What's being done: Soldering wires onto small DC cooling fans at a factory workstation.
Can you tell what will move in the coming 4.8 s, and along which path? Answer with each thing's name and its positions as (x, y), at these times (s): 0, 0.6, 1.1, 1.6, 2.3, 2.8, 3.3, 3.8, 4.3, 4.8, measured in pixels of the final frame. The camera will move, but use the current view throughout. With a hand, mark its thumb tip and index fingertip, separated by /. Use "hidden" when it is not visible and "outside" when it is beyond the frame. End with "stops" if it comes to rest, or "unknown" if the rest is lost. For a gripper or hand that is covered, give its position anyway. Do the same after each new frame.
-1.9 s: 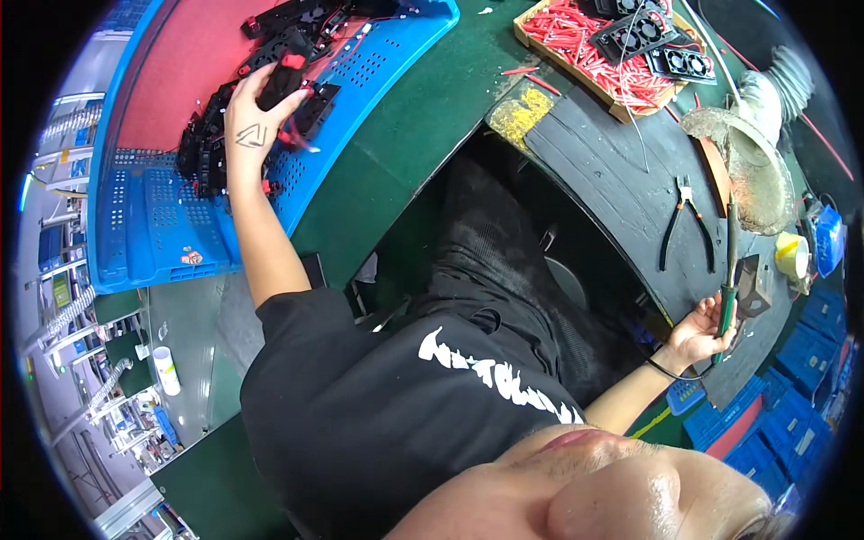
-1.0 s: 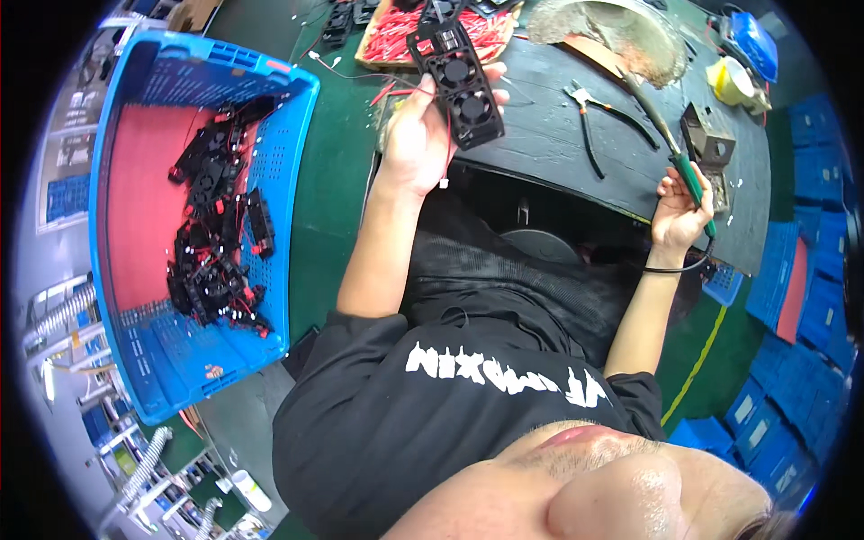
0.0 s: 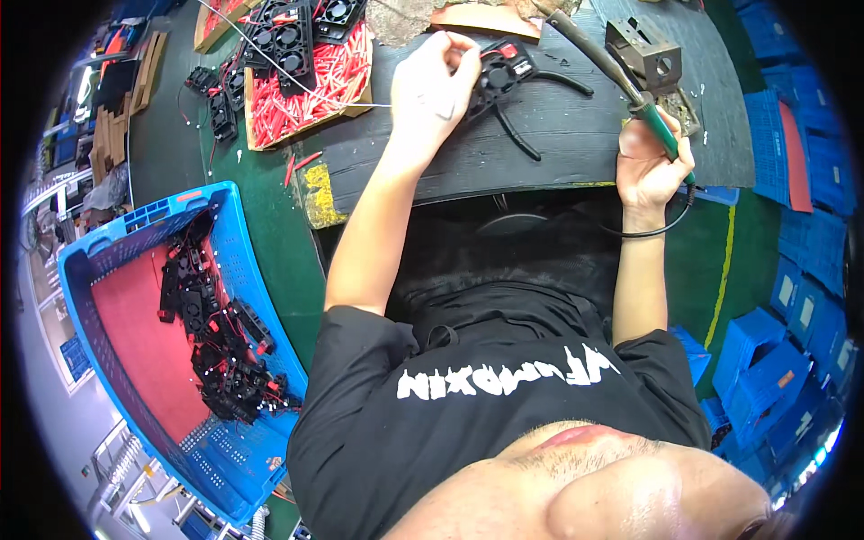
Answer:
green-handled soldering iron: (635, 100) (636, 103) (623, 103) (669, 122) (658, 115) (643, 105) stops
black dual-fan assembly: (491, 78) (505, 56) (482, 47) (487, 53) stops
silver solder wire: (294, 81) (294, 81) (294, 81) (312, 91) (383, 51) (385, 54) (392, 53) (397, 51) (396, 53) (365, 70)
left hand: (478, 54)/(470, 52) (490, 46)/(463, 27) (471, 77)/(476, 42) (413, 97)/(420, 86) (498, 63)/(488, 66) (497, 61)/(494, 59) (499, 62)/(495, 64) (504, 59)/(498, 63) (504, 61)/(498, 64) (492, 60)/(488, 62)
right hand: (688, 137)/(659, 109) (690, 143)/(661, 112) (681, 137)/(649, 108) (732, 186)/(696, 134) (726, 147)/(689, 117) (711, 133)/(673, 106) stops

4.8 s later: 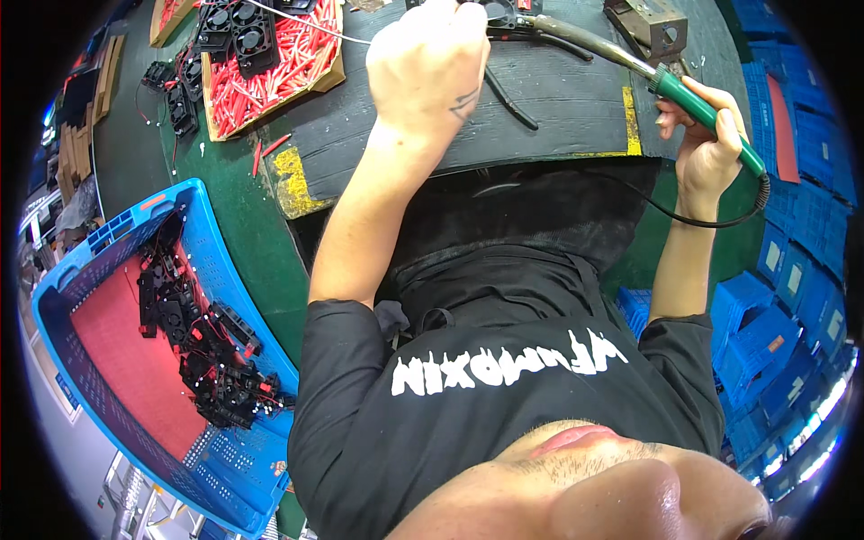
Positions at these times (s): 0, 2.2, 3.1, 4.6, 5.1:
silver solder wire: (335, 34) (284, 71) (234, 83) stops
short red wire piece: hidden hidden hidden outside (509, 8)
left hand: (487, 18)/(483, 20) (407, 64)/(406, 51) (323, 53)/(311, 39) (495, 5)/outside (506, 4)/outside
right hand: (724, 110)/(682, 77) (726, 118)/(686, 85) (703, 123)/(669, 91) (696, 116)/(661, 89) (711, 126)/(675, 96)

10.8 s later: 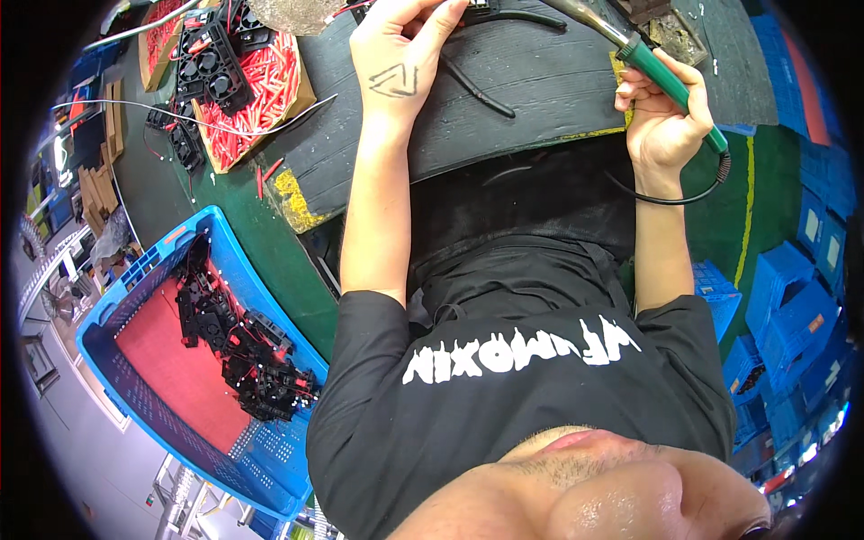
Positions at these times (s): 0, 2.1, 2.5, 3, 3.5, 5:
green-handled soldering iron: (625, 43) (629, 44) (630, 44) (628, 42) (630, 42) (668, 34)
silver solder wire: (200, 123) (200, 123) (200, 123) (200, 123) (200, 123) (254, 10)
right hand: (701, 88)/(654, 51) (703, 96)/(659, 57) (702, 95)/(660, 57) (702, 92)/(659, 56) (704, 92)/(660, 55) (751, 74)/(701, 38)

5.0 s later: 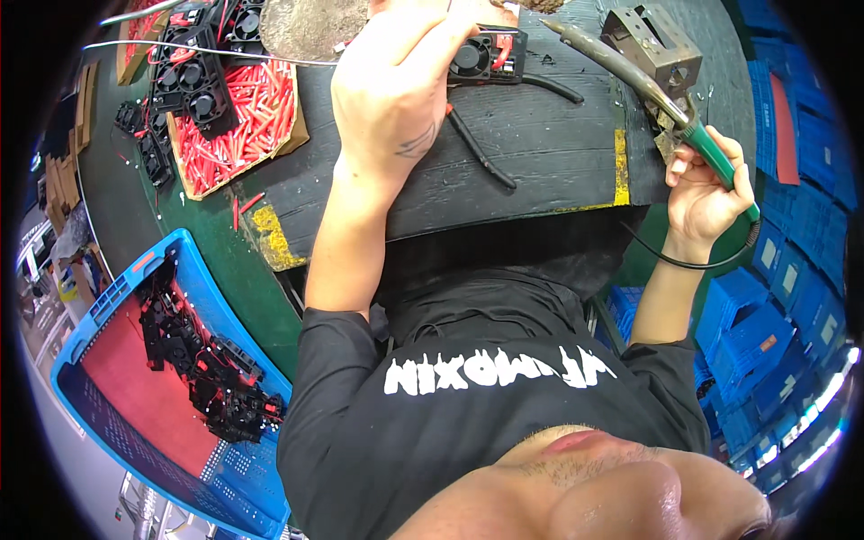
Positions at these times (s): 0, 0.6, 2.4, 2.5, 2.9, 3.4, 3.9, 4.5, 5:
green-handled soldering iron: (676, 115) (674, 109) (661, 102) (661, 101) (662, 102) (662, 101) (663, 101) (663, 101) (669, 119)
silver solder wire: (283, 59) (294, 56) (312, 56) (311, 56) (313, 52) (318, 49) (319, 48) (317, 51) (265, 63)
left hand: (464, 35)/(481, 17) (463, 44)/(478, 19) (485, 35)/(491, 10) (489, 28)/outside (498, 23)/outside (505, 23)/(501, 6) (501, 22)/(495, 3) (497, 23)/(496, 1) (458, 21)/outside
right hand: (745, 167)/(708, 126) (748, 162)/(709, 122) (738, 139)/(694, 108) (736, 138)/(693, 108) (736, 138)/(695, 109) (736, 137)/(694, 109) (736, 137)/(695, 109) (737, 138)/(695, 109) (742, 174)/(708, 137)

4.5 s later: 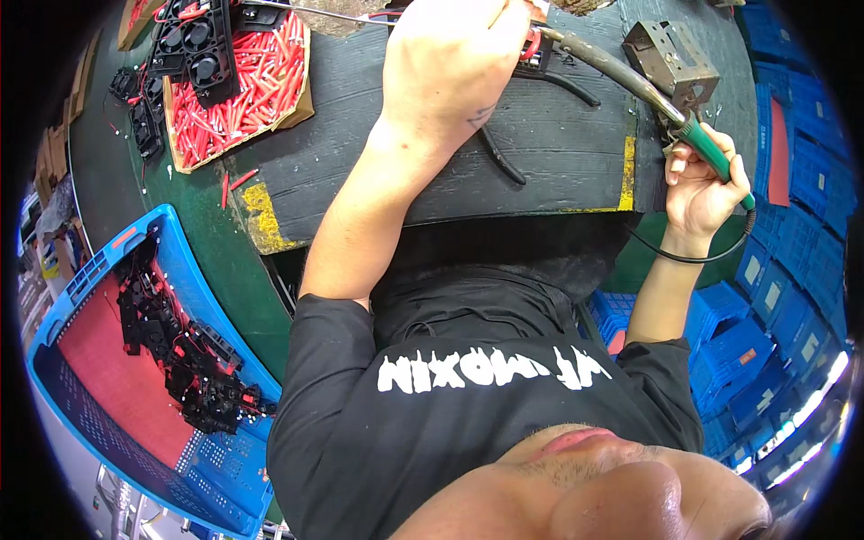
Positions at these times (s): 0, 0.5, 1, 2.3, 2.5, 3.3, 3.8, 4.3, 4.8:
green-handled soldering iron: (672, 115) (676, 132) (682, 175) (631, 126) (630, 121) (633, 112) (639, 106) (640, 99) (642, 113)
black dual-fan assembly: (532, 50) (532, 50) (510, 56) (160, 199) (149, 109) (168, 61) stops
black dual-fan assembly: (216, 347) (216, 347) (216, 347) (216, 347) (216, 347) (216, 347) (216, 347) (213, 348) (236, 265)
silver solder wire: (346, 18) (293, 21) (264, 96) stops
left hand: (532, 18)/outside (494, 10)/outside (490, 58)/outside (175, 197)/(144, 185) (165, 79)/(138, 82) (174, 302)/(157, 298) (205, 344)/(185, 362) (224, 324)/(208, 339) (193, 234)/(255, 185)
right hand: (740, 157)/(703, 126) (742, 192)/(712, 154) (733, 237)/(712, 200) (690, 172)/(658, 139) (689, 169)/(656, 136) (688, 164)/(660, 133) (690, 152)/(660, 123) (695, 153)/(663, 122) (692, 161)/(662, 127)

